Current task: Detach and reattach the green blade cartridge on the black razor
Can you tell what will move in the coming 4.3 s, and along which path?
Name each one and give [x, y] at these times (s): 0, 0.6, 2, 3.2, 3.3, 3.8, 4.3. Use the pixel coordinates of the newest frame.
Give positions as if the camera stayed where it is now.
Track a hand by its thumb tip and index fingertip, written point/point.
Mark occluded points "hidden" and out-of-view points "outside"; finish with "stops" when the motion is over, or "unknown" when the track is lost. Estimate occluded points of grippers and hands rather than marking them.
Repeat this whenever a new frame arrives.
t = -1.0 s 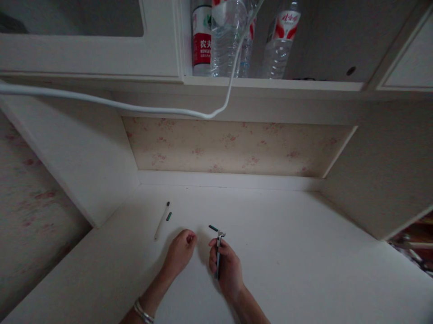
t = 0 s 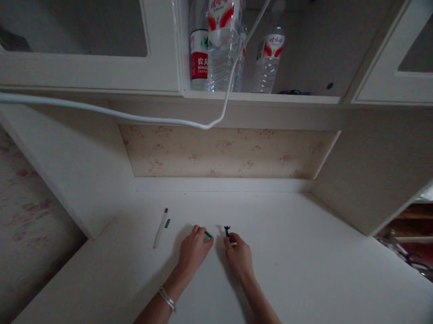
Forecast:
black razor handle: [230, 239] [213, 232] [208, 239] stops
green blade cartridge: [208, 235] [195, 243] [201, 255] [190, 243] [191, 244] [200, 247] [198, 245]
white toothbrush with dark bristles: [160, 229] [160, 229] [160, 229] [164, 226] [180, 223] [238, 243] [207, 258]
left hand: [210, 238]/[207, 234] [194, 250]/[192, 238] [193, 256]/[198, 253] [180, 251]/[184, 244] [181, 250]/[186, 243] [193, 251]/[196, 248] [191, 249]/[194, 246]
right hand: [227, 236]/[225, 236] [211, 231]/[211, 230] [203, 243]/[201, 252] [166, 238]/[170, 227] [181, 236]/[184, 225] [239, 247]/[228, 247] [211, 272]/[208, 281]

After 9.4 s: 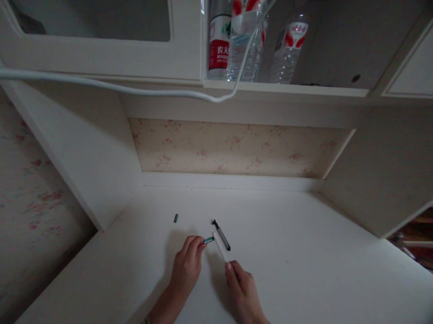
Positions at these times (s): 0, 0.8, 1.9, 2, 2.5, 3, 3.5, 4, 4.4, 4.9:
green blade cartridge: [208, 240] [209, 239] [211, 239] [213, 240] [216, 245] [217, 248] [263, 233] [306, 238] [306, 240] [307, 242]
white toothbrush with dark bristles: [223, 252] [223, 251] [292, 239] [292, 240] [293, 243] stops
left hand: [203, 245]/[205, 242] [203, 245]/[205, 241] [205, 245]/[206, 241] [206, 246]/[207, 241] [209, 249]/[211, 245] [211, 251]/[214, 248] [214, 253]/[214, 245] [212, 250]/[214, 245] [212, 251]/[215, 247] [190, 232]/[191, 236]
right hand: [226, 266]/[226, 283] [225, 264]/[226, 282] [297, 245]/[294, 246] [296, 246]/[294, 246] [243, 255]/[238, 241] [221, 251]/[217, 248] [266, 236]/[263, 235] [307, 239]/[307, 243] [307, 241]/[308, 245] [265, 238]/[262, 239]

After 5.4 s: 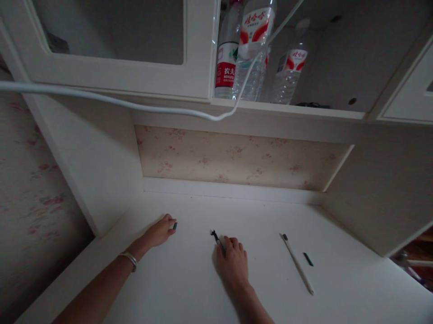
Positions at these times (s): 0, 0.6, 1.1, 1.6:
black razor handle: [220, 244] [225, 241] [226, 265] [220, 276]
green blade cartridge: [175, 226] [189, 227] [206, 239] [208, 246]
left hand: [174, 231]/[178, 224] [190, 229]/[191, 226] [202, 242]/[209, 240] [204, 247]/[213, 247]
right hand: [222, 248]/[222, 240] [230, 247]/[226, 243] [218, 260]/[219, 257] [222, 258]/[213, 271]

